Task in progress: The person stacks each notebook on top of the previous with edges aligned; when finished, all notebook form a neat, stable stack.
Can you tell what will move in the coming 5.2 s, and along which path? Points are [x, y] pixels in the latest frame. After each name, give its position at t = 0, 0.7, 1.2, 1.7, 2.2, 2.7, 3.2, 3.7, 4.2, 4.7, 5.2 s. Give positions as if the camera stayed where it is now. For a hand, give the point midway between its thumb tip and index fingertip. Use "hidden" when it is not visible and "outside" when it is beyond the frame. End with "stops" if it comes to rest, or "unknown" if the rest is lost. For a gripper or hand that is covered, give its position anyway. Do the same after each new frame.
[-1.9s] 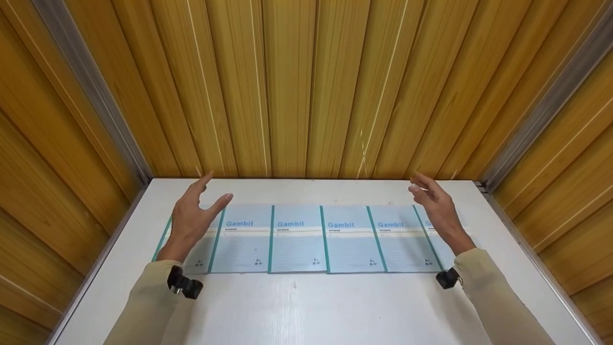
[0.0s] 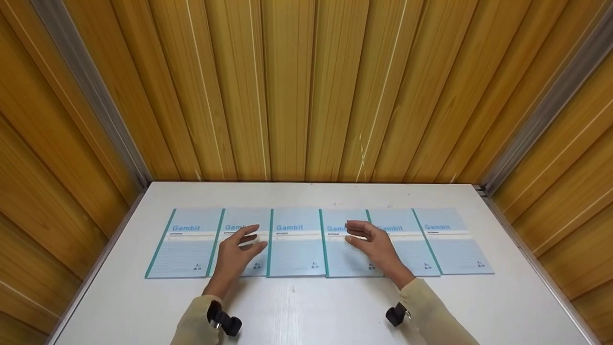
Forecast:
left hand: [267, 238] [276, 257] [280, 265] [280, 268] [280, 274] [277, 277] [274, 283] [272, 282] [276, 276] stops
right hand: [351, 233] [334, 251] [326, 264] [325, 269] [326, 274] [328, 274] [330, 282] [331, 286] [332, 282] [331, 271] [329, 269]

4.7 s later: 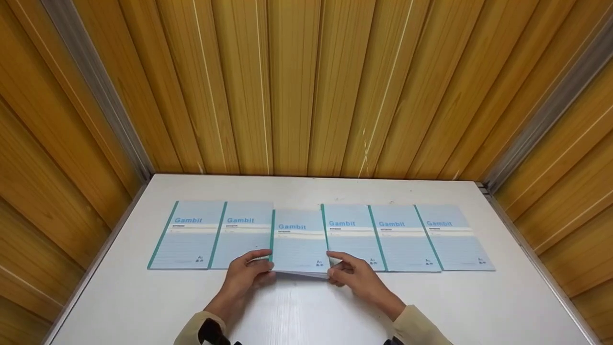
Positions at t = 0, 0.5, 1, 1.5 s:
light blue Gambit notebook: [300, 240] [300, 241] [306, 231] [323, 225]
left hand: [276, 261] [278, 265] [284, 259] [304, 253]
right hand: [332, 265] [330, 263] [337, 254] [355, 247]

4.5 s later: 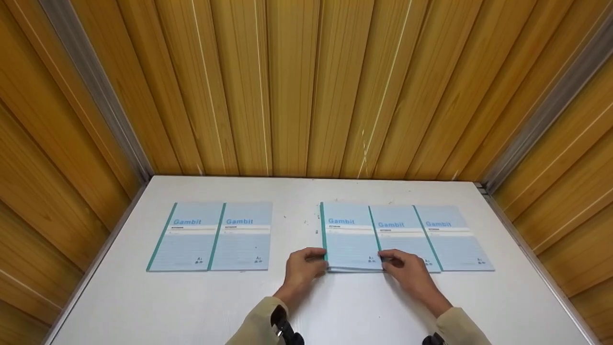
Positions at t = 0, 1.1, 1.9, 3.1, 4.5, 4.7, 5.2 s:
light blue Gambit notebook: [350, 235] [340, 238] [332, 236] [320, 235] stops
light blue Gambit notebook: [354, 270] [345, 275] [334, 273] [321, 270] hidden hidden hidden
left hand: [333, 262] [324, 268] [312, 270] [299, 268] [300, 268] [301, 269] [292, 261]
right hand: [386, 263] [376, 266] [364, 269] [352, 266] [353, 265] [352, 266] [352, 250]

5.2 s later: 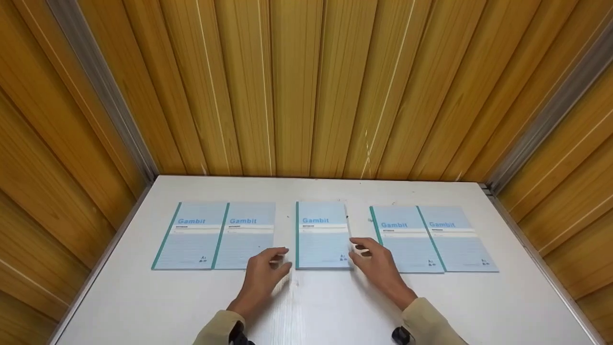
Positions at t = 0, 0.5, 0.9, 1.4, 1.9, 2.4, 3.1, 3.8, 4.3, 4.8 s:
left hand: [295, 260] [264, 245] [243, 244] [228, 252] [225, 261] [227, 265] [220, 270] [223, 265] [226, 259] [228, 257]
right hand: [355, 250] [331, 246] [311, 244] [288, 247] [273, 258] [275, 267] [278, 269] [279, 269] [280, 265] [280, 258]

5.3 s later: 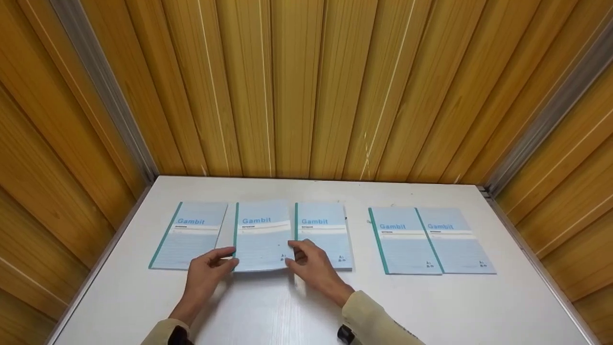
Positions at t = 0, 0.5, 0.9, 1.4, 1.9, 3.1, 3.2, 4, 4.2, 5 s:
light blue Gambit notebook: [263, 235] [286, 229] [303, 228] [317, 233] [321, 234] stops
left hand: [242, 258] [264, 256] [283, 254] [298, 257] [303, 259] [302, 263] [302, 264] [302, 265] [302, 264] [290, 262]
right hand: [291, 256] [313, 252] [330, 251] [344, 254] [349, 258] [352, 266] [352, 266] [352, 266] [352, 266] [350, 255]

